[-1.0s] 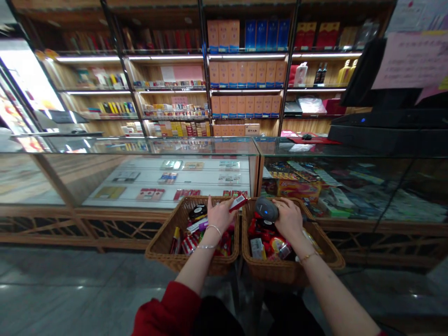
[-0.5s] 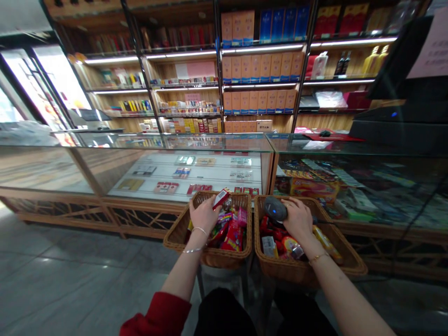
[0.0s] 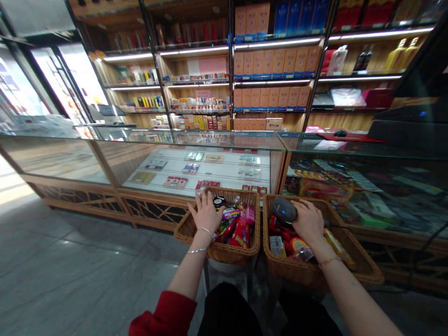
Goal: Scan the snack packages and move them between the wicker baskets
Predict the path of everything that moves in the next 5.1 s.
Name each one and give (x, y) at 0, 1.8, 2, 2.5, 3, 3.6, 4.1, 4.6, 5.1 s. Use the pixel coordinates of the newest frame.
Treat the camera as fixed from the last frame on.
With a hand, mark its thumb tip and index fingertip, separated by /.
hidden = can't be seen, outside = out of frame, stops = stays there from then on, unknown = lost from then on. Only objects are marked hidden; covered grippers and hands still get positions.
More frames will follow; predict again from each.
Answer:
gray handheld barcode scanner: (284, 209) (310, 215) (311, 216) (311, 216) (320, 208) (319, 209) (320, 208) (315, 209) (301, 209)
yellow-edged snack packet with white label: (277, 246) (277, 246) (277, 246) (274, 241) (292, 218) (290, 224) (294, 217) (286, 201) (284, 200)
right hand: (297, 214)/(289, 206) (325, 220)/(316, 214) (323, 219)/(316, 211) (327, 219)/(318, 213) (334, 216)/(328, 209) (333, 216)/(327, 209) (333, 217)/(326, 209) (330, 217)/(322, 211) (315, 216)/(308, 208)

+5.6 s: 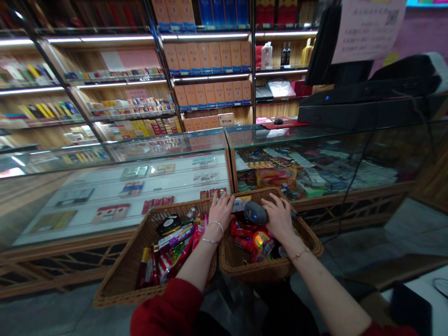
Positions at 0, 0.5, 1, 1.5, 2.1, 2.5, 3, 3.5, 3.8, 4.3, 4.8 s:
yellow-edged snack packet with white label: (240, 204) (240, 204) (241, 205) (241, 205) (241, 205) (241, 205) (241, 205) (239, 203) (233, 202) (210, 207) (178, 214)
left hand: (233, 214)/(236, 198) (232, 214)/(235, 198) (232, 215)/(236, 198) (232, 215)/(237, 199) (232, 216)/(236, 198) (232, 215)/(236, 199) (232, 216)/(236, 198) (233, 216)/(231, 199) (229, 216)/(223, 200) (210, 222)/(199, 209) (179, 227)/(164, 218)

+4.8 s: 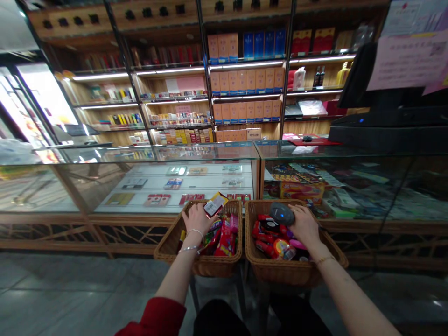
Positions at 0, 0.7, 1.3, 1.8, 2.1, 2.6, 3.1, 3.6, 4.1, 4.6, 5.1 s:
gray handheld barcode scanner: (281, 213) (287, 213) (292, 213) (300, 220) (301, 220) (302, 220) (306, 216) (304, 216) (291, 216) (281, 217) (282, 218)
small clear candy pack: (289, 253) (289, 253) (289, 253) (289, 253) (289, 253) (288, 251) (288, 229) (276, 215) (265, 207) (264, 210) (264, 211)
left hand: (215, 214)/(204, 205) (238, 213)/(229, 201) (267, 228)/(263, 210) (280, 251)/(277, 236) (287, 261)/(280, 248) (285, 265)/(278, 253) (281, 236)/(278, 229) (267, 221)/(268, 214) (258, 212)/(258, 207) stops
right hand: (292, 218)/(286, 211) (297, 219)/(291, 209) (305, 220)/(298, 212) (313, 230)/(309, 221) (314, 228)/(308, 221) (315, 228)/(309, 220) (317, 224)/(314, 216) (314, 224)/(312, 218) (304, 221)/(297, 215) (292, 223)/(286, 214) (294, 224)/(287, 215)

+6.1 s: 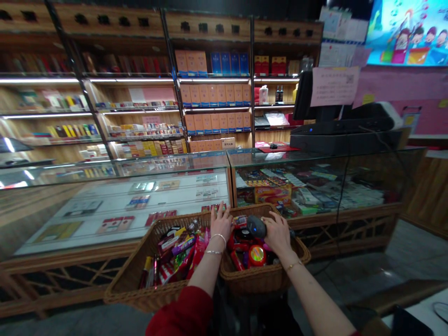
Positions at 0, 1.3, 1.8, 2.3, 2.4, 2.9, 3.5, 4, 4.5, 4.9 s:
gray handheld barcode scanner: (256, 226) (256, 227) (256, 227) (256, 228) (256, 228) (257, 227) (258, 228) (260, 229) (259, 224) (260, 212)
small clear candy pack: (239, 221) (239, 220) (239, 217) (236, 214) (235, 213) (231, 208) (201, 214) hidden hidden hidden
left hand: (234, 224)/(235, 220) (233, 223)/(233, 220) (233, 222)/(232, 219) (232, 221)/(230, 217) (232, 221)/(229, 217) (229, 217)/(224, 213) (201, 222)/(194, 221) (200, 226)/(187, 216) (220, 220)/(208, 206) (239, 223)/(235, 208)
right hand: (267, 229)/(260, 222) (267, 229)/(260, 223) (267, 229)/(260, 222) (267, 231)/(261, 224) (267, 230)/(260, 223) (267, 230)/(260, 223) (269, 231)/(262, 225) (270, 233)/(264, 226) (271, 228)/(263, 221) (269, 216)/(264, 210)

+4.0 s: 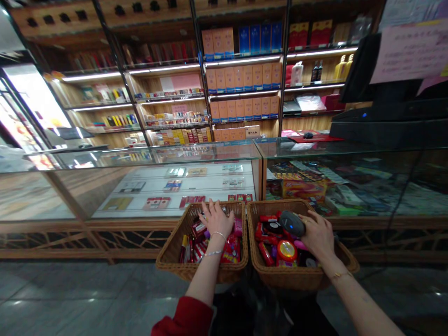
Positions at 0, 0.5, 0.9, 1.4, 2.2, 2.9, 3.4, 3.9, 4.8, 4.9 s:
gray handheld barcode scanner: (292, 223) (292, 218) (292, 206) (292, 212) (294, 211) (293, 209) (284, 208) (280, 215) stops
red candy tube: hidden hidden hidden hidden hidden (273, 209) (262, 205) stops
left hand: (231, 212)/(218, 202) (250, 209)/(238, 194) (268, 214)/(265, 199) (267, 222)/(267, 216) (269, 229)/(265, 222) (266, 210)/(268, 206) (255, 210)/(256, 203) stops
right hand: (304, 228)/(297, 220) (306, 223)/(297, 215) (303, 210)/(297, 204) (305, 216)/(296, 211) (306, 215)/(299, 210) (305, 215)/(299, 209) (298, 214)/(290, 207) (294, 221)/(285, 214) stops

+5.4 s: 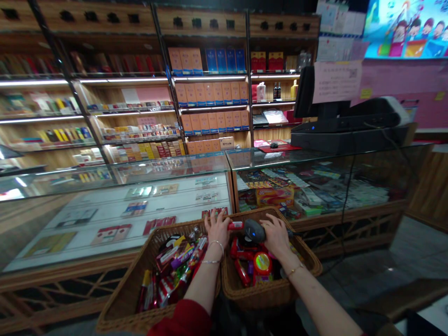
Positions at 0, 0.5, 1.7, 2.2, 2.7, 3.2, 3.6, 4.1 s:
red candy tube: (237, 225) (237, 225) (236, 225) (236, 225) (232, 220) (227, 219) (214, 228) (179, 247)
left hand: (229, 231)/(231, 223) (228, 230)/(231, 222) (229, 233)/(231, 223) (231, 233)/(231, 224) (231, 226)/(226, 221) (226, 225)/(222, 219) (212, 235)/(209, 230) (178, 251)/(172, 248)

